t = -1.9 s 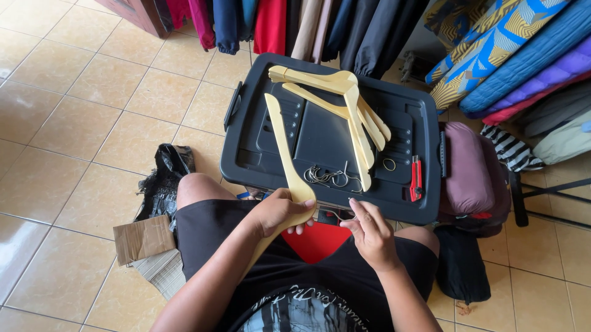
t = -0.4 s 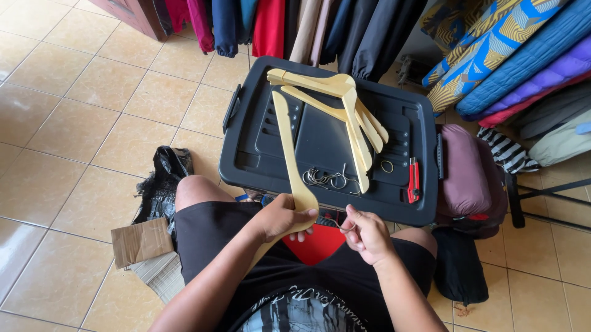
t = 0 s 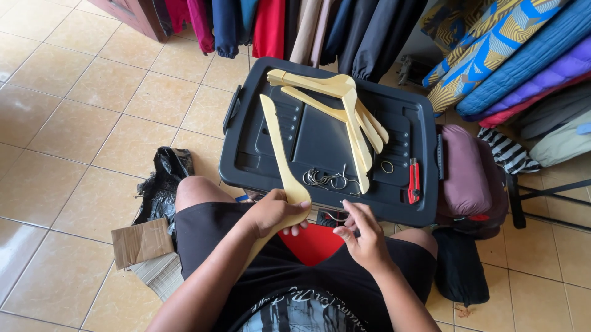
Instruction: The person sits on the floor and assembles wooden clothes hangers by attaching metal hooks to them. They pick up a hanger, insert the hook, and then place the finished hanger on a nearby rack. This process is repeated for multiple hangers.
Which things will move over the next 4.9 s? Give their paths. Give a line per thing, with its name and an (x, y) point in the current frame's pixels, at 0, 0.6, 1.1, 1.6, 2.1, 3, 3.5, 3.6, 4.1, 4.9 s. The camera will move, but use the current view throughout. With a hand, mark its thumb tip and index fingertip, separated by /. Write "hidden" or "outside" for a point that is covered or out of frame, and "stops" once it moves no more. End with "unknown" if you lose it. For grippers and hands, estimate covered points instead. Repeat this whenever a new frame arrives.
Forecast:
wooden clothes hanger: (295, 194) (303, 199) (296, 197) (304, 203) (300, 200) (298, 199) (302, 203) (304, 204) (295, 195) (299, 198)
left hand: (309, 205)/(306, 213) (315, 212)/(312, 217) (308, 207)/(306, 221) (308, 236)/(311, 226) (306, 221)/(308, 220) (304, 220)/(305, 219) (310, 230)/(309, 223) (309, 231)/(309, 224) (305, 217)/(304, 212) (307, 223)/(306, 215)
right hand: (336, 224)/(344, 199) (345, 210)/(338, 244) (329, 235)/(336, 209) (351, 206)/(345, 228) (341, 222)/(350, 205) (324, 237)/(334, 209) (350, 204)/(338, 231) (351, 201)/(340, 230) (332, 218)/(338, 204) (343, 207)/(341, 212)

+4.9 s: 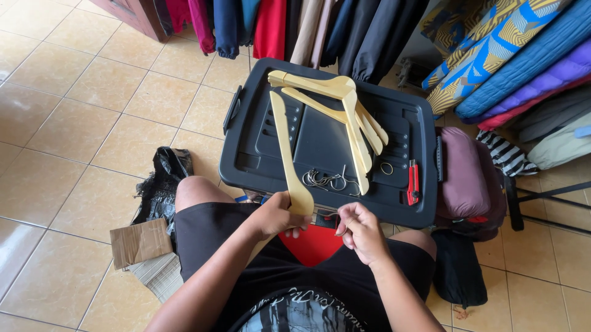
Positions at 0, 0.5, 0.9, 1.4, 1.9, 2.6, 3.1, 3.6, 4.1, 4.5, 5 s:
right hand: (343, 208)/(341, 213) (328, 231)/(333, 207) (346, 203)/(339, 227) (329, 224)/(334, 204) (338, 213)/(338, 210) (327, 229)/(325, 213) (343, 205)/(338, 207) (328, 226)/(332, 208) (333, 216)/(335, 216) (342, 206)/(337, 213) (333, 225)/(333, 218)

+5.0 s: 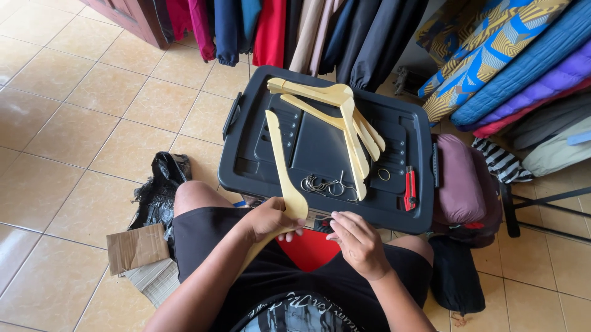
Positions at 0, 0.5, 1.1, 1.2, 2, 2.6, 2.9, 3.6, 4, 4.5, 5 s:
metal hanger hook: (329, 219) (334, 230) (330, 220) (330, 222) (333, 219) (328, 217) (334, 226) (330, 221) (332, 221) (328, 215) (333, 225)
right hand: (331, 228)/(331, 221) (338, 214)/(334, 234) (325, 225)/(332, 207) (327, 221)/(332, 212) (340, 215)/(336, 208) (333, 223)/(333, 220) (338, 211)/(336, 212) (333, 220)/(333, 215) (333, 218)/(334, 219) (328, 229)/(327, 219) (341, 214)/(337, 213)

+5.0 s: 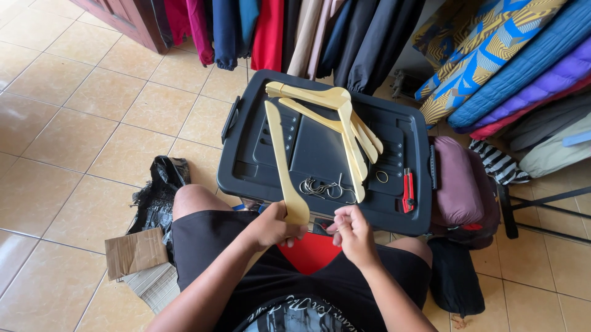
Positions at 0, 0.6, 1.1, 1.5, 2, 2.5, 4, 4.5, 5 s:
left hand: (304, 232)/(303, 224) (300, 225)/(299, 217) (305, 227)/(305, 220) (304, 229)/(304, 221) (302, 223)/(301, 223) (310, 233)/(310, 223) (303, 224)/(302, 220) (305, 214)/(302, 228) (307, 219)/(304, 225)
right hand: (339, 217)/(336, 216) (325, 229)/(329, 214) (332, 221)/(333, 223) (336, 214)/(330, 219) (327, 231)/(328, 224) (337, 212)/(339, 217) (334, 224)/(332, 214) (318, 239)/(322, 222) (333, 223)/(331, 217)

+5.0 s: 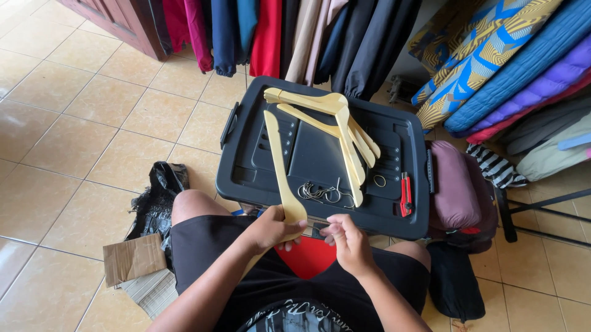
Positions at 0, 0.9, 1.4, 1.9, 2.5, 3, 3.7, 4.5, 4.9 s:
right hand: (331, 227)/(329, 222) (329, 229)/(328, 223) (331, 225)/(329, 227) (321, 236)/(321, 224) (334, 217)/(335, 218) (322, 234)/(327, 222) (332, 225)/(331, 231) (327, 233)/(326, 231) (334, 217)/(329, 220)

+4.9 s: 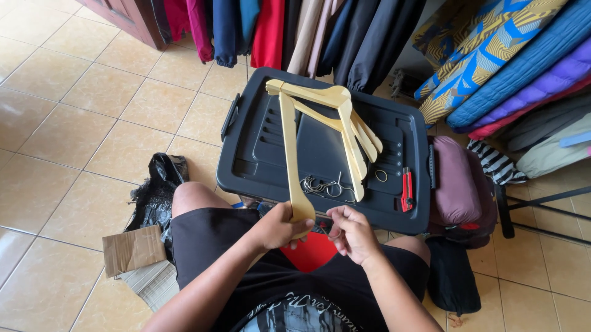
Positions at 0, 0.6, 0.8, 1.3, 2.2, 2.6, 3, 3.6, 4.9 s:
wooden clothes hanger: (302, 208) (296, 204) (294, 205) (297, 206) (303, 205) (316, 203) (315, 203) (341, 221) (296, 201)
metal hanger hook: (332, 228) (324, 226) (323, 226) (330, 227) (336, 224) (338, 218) (342, 218) (345, 217) (328, 217)
left hand: (311, 224)/(308, 224) (307, 216)/(301, 222) (304, 212)/(297, 226) (306, 218)/(298, 222) (304, 217)/(304, 215) (316, 228)/(317, 206) (316, 226)/(313, 210) (331, 243)/(333, 219) (298, 206)/(297, 221)
right hand: (336, 211)/(331, 214) (329, 227)/(326, 220) (325, 228)/(326, 220) (331, 220)/(326, 225) (342, 206)/(336, 222) (349, 201)/(338, 208) (351, 203)/(341, 207) (340, 202)/(336, 205) (326, 216)/(329, 210)

